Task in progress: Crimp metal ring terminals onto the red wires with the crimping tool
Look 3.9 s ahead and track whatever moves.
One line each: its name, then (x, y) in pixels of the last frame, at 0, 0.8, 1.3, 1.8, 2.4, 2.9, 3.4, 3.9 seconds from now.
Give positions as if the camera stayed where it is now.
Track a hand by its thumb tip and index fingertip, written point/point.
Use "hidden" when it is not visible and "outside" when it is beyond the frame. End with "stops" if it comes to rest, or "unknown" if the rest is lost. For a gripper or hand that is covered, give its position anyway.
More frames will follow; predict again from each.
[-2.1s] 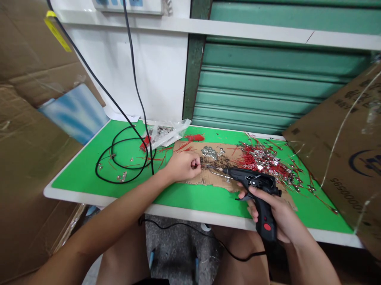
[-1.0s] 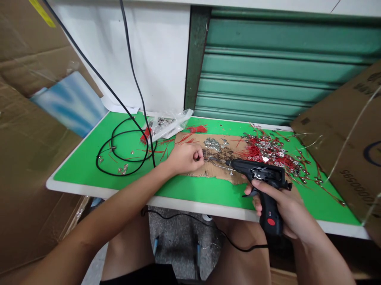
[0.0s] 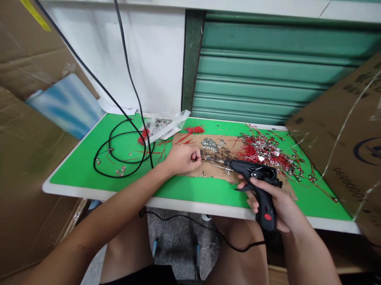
black soldering gun: (263, 184) (285, 183) (291, 182) (296, 181) (308, 186) (299, 183) (296, 181) (294, 180)
short red wire: (199, 158) (199, 160) (199, 160) (198, 158) (256, 150) hidden hidden hidden
left hand: (197, 160)/(198, 161) (198, 161)/(198, 162) (198, 161)/(198, 161) (199, 159)/(200, 162) (256, 154)/(254, 156) unknown
right hand: (247, 178)/(239, 178) (284, 176)/(267, 170) (292, 175)/(273, 170) (298, 178)/(279, 172) (315, 187)/(304, 174) (308, 182)/(294, 170) (305, 181)/(286, 170) (300, 179)/(288, 170)

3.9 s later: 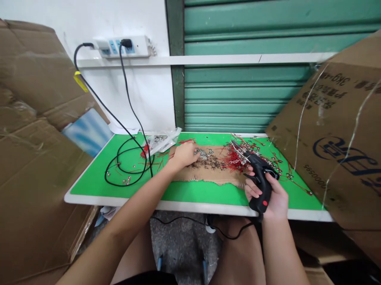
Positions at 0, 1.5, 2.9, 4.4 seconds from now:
left hand: (198, 152)/(199, 150) (197, 148)/(197, 148) (179, 153)/(176, 155) (175, 153)/(176, 155)
right hand: (264, 173)/(257, 168) (265, 173)/(256, 169) (261, 171)/(249, 168) (256, 171)/(245, 168)

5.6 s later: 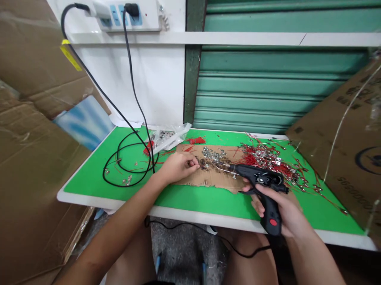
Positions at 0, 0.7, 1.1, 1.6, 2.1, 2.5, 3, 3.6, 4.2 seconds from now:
black soldering gun: (266, 189) (260, 189) stops
right hand: (254, 184)/(248, 187) (245, 184)/(238, 190) (244, 185)/(239, 193) (241, 186)/(240, 195) (240, 186)/(239, 194) (241, 186)/(237, 192) (240, 186)/(242, 196) (240, 186)/(239, 192) (241, 187)/(237, 189)

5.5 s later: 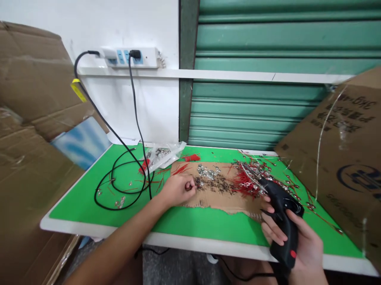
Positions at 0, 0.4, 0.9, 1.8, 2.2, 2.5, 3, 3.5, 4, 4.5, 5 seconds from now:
black soldering gun: (282, 213) (289, 216) (292, 215) (300, 216) (294, 215) (294, 215) (293, 216) (292, 215) (289, 213) (276, 208) (264, 211)
short red wire: hidden hidden hidden hidden hidden hidden hidden hidden hidden (180, 171) (193, 184)
small metal terminal: hidden hidden hidden hidden hidden (215, 175) (211, 174) (202, 186) hidden hidden hidden
left hand: (192, 189)/(192, 191) (192, 189)/(191, 191) (194, 187)/(194, 190) (210, 168)/(204, 178) (209, 175)/(210, 176) (212, 174)/(210, 175) (208, 170)/(205, 172) (200, 182)/(201, 179) (188, 171)/(186, 171) (179, 170)/(179, 173) (192, 185)/(193, 185)
right hand: (283, 213)/(270, 202) (292, 215)/(278, 201) (295, 214)/(281, 202) (306, 219)/(290, 205) (301, 217)/(286, 204) (300, 216)/(286, 204) (300, 217)/(284, 203) (296, 213)/(281, 204) (291, 211)/(278, 204) (276, 206)/(263, 199) (254, 204)/(247, 201)

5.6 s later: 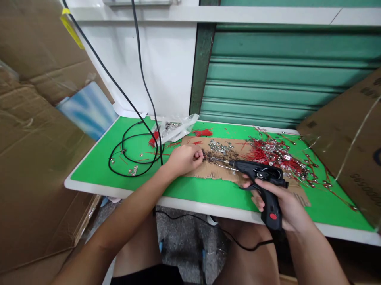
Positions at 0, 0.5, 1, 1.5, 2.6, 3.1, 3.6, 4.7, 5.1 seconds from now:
black soldering gun: (266, 184) (265, 185) (266, 187) (264, 186) (264, 186) (265, 185) (266, 185) (299, 185) (315, 187)
right hand: (253, 179)/(246, 179) (250, 180)/(247, 183) (249, 180)/(245, 190) (248, 181)/(244, 189) (248, 182)/(246, 189) (249, 182)/(245, 184) (250, 183)/(244, 185) (298, 179)/(282, 173) (315, 181)/(297, 176)

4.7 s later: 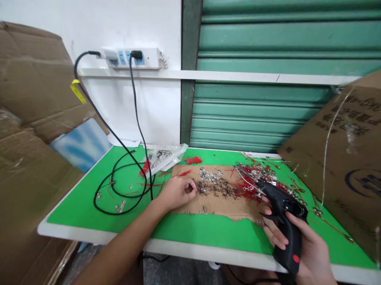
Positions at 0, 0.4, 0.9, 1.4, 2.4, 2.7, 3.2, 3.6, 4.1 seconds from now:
black soldering gun: (285, 216) (298, 219) (301, 220) (309, 223) (303, 221) (303, 221) (301, 220) (301, 220) (291, 215)
short red wire: (195, 189) (194, 188) (195, 188) (227, 195) hidden hidden hidden hidden hidden
small metal terminal: hidden hidden (200, 191) (235, 199) hidden hidden hidden hidden hidden
small metal terminal: hidden hidden hidden hidden hidden (208, 173) (203, 184) hidden hidden
left hand: (194, 191)/(196, 192) (193, 191)/(196, 192) (194, 190)/(196, 191) (226, 197)/(228, 200) (206, 176)/(207, 177) (207, 173)/(206, 175) (202, 185)/(202, 186) (183, 177)/(180, 178) (182, 174)/(183, 179)
right hand: (282, 210)/(267, 202) (296, 212)/(280, 206) (306, 221)/(289, 204) (318, 227)/(303, 206) (310, 223)/(289, 204) (309, 222)/(293, 205) (308, 223)/(295, 206) (308, 223)/(289, 205) (295, 216)/(281, 202)

